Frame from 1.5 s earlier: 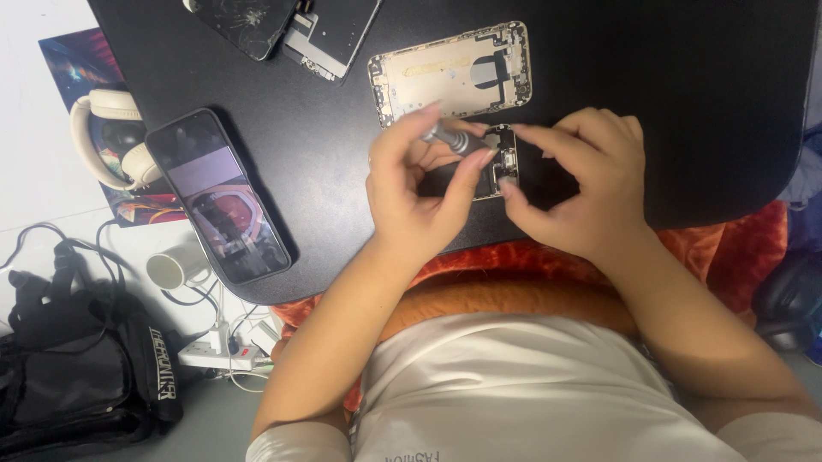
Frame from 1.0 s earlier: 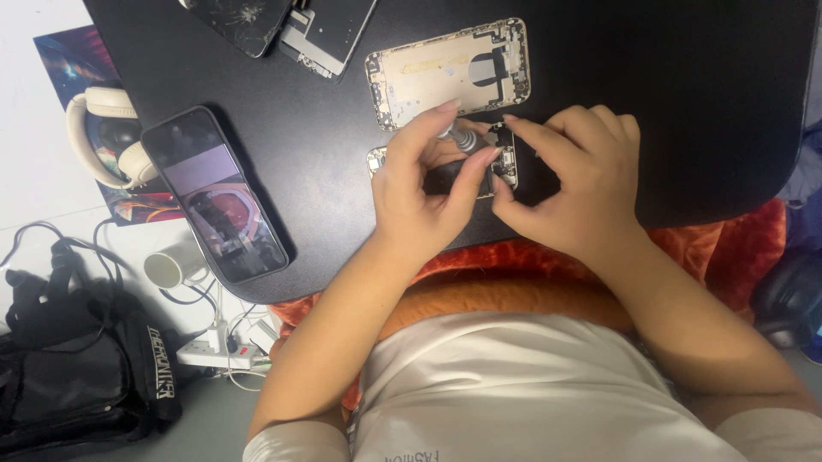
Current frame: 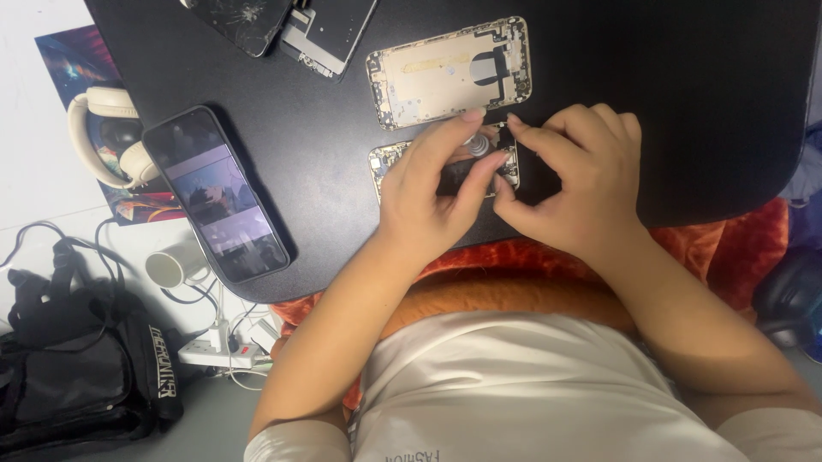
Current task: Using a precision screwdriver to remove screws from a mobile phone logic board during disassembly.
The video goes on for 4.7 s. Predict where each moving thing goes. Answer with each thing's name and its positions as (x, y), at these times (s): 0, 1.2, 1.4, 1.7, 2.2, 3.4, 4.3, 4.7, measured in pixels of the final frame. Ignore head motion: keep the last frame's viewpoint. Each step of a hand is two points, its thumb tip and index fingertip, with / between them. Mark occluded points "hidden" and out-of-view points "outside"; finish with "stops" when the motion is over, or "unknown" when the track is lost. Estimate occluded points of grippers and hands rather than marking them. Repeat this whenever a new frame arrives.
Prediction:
silver precision screwdriver: (479, 144) (507, 164) (512, 167) (515, 167) (521, 167) (474, 132) (511, 131) (514, 175)
left hand: (497, 157)/(477, 118) (493, 175)/(524, 161) (515, 175)/(528, 169) (501, 168)/(510, 162) (492, 153)/(545, 165) (485, 156)/(471, 105) (513, 170)/(514, 137) (541, 190)/(522, 169)
right hand: (500, 171)/(509, 129) (497, 165)/(507, 133) (503, 171)/(510, 128) (506, 169)/(521, 144) (513, 149)/(529, 151) (503, 172)/(510, 132) (507, 165)/(516, 143) (505, 166)/(514, 142)

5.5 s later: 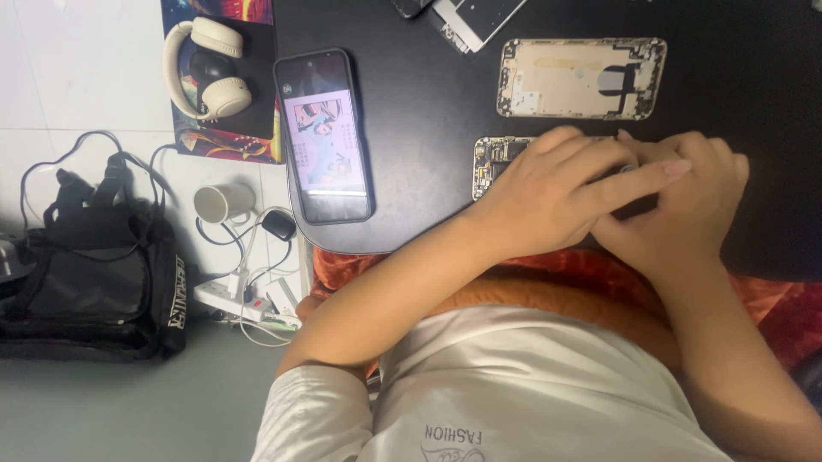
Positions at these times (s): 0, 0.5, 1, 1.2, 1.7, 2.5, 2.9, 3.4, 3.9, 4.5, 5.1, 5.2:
silver precision screwdriver: (628, 171) (492, 49) (524, 52) (528, 53) (529, 53) (596, 111) stops
left hand: (593, 173)/(669, 166) (505, 66)/(447, 18) (544, 68)/(490, 20) (552, 65)/(503, 34) (555, 63)/(505, 28) (615, 136)/(588, 69) (615, 140)/(590, 67) (617, 144)/(591, 70) (618, 146)/(594, 71) (618, 143)/(592, 69) (616, 146)/(591, 72) (613, 148)/(585, 71)
right hand: (600, 179)/(624, 161) (606, 188)/(624, 140) (606, 188)/(624, 142) (605, 189)/(627, 143) (610, 190)/(630, 141) (631, 167)/(634, 169) (639, 167)/(637, 173) (634, 166)/(635, 172) (632, 164)/(634, 170) (627, 169)/(635, 165) (628, 166)/(636, 168) (627, 175)/(642, 163)

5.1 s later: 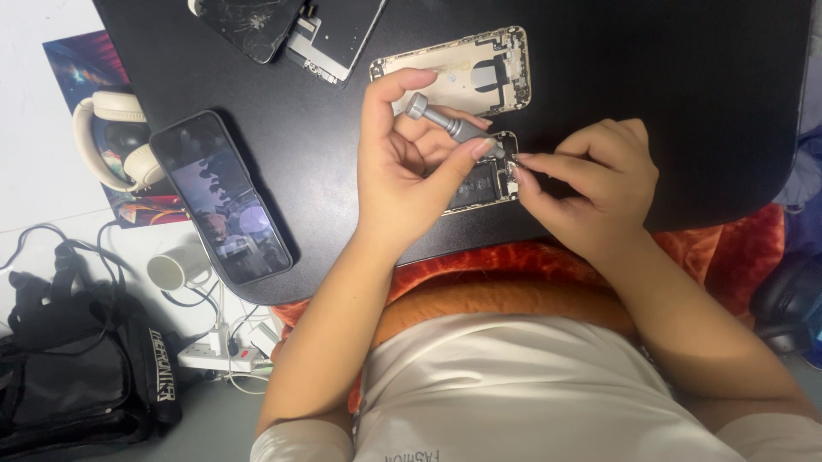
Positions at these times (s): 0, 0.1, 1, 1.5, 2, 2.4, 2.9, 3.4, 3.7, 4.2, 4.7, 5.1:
silver precision screwdriver: (457, 128) (455, 126) (480, 170) (484, 172) (484, 173) (488, 178) (497, 195) (507, 214) (510, 213) (514, 215) (512, 206) (511, 207)
left hand: (485, 149)/(432, 87) (482, 152)/(426, 86) (504, 190)/(476, 146) (503, 193)/(480, 149) (503, 193)/(483, 150) (508, 196)/(487, 156) (511, 206)/(504, 185) (521, 225)/(506, 197) (527, 221)/(511, 193) (538, 219)/(523, 201) (508, 201)/(535, 201) (493, 203)/(515, 188)
right hand: (518, 157)/(523, 159) (518, 166)/(525, 154) (496, 188)/(504, 148) (498, 200)/(505, 149) (502, 197)/(505, 149) (501, 194)/(504, 149) (512, 188)/(503, 150) (520, 186)/(503, 150) (524, 183)/(506, 155) (519, 186)/(513, 164) (524, 176)/(506, 157) (515, 183)/(507, 152)

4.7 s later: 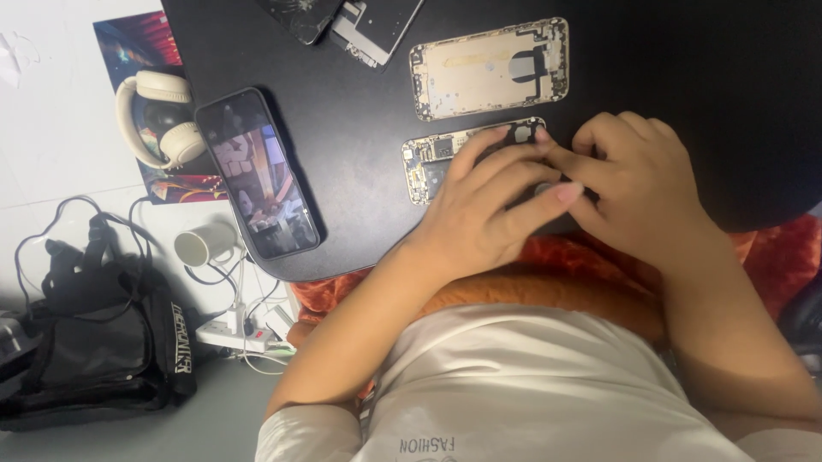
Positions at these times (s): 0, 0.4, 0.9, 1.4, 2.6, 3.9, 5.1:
silver precision screwdriver: (546, 191) (545, 193) (505, 153) (516, 157) (543, 175) (470, 64) (475, 65)
left hand: (542, 188)/(571, 186) (526, 189)/(552, 172) (520, 171)/(503, 123) (526, 176)/(522, 135) (531, 180)/(549, 174) (496, 80)/(428, 11) (501, 80)/(433, 14)
right hand: (557, 166)/(540, 146) (547, 173)/(541, 141) (543, 177)/(540, 140) (544, 178)/(542, 143) (547, 177)/(541, 145) (523, 113)/(539, 113) (527, 110)/(544, 119)

